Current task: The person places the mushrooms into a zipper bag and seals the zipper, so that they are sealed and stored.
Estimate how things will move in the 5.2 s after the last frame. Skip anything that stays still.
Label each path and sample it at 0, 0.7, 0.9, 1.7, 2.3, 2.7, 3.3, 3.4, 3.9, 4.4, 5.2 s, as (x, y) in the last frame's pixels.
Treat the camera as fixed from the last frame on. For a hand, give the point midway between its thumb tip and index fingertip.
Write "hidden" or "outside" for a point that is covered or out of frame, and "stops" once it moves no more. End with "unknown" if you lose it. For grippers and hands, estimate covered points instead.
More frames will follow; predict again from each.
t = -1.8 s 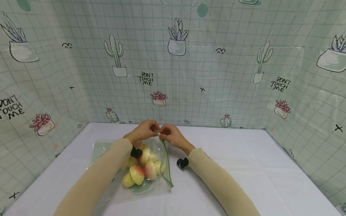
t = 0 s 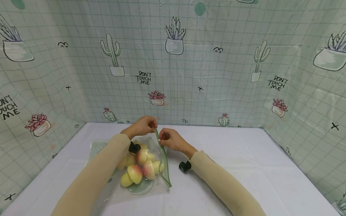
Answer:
right hand: (161, 140) (163, 146) (163, 147) (163, 152) (165, 156) (166, 158) (166, 160) unknown

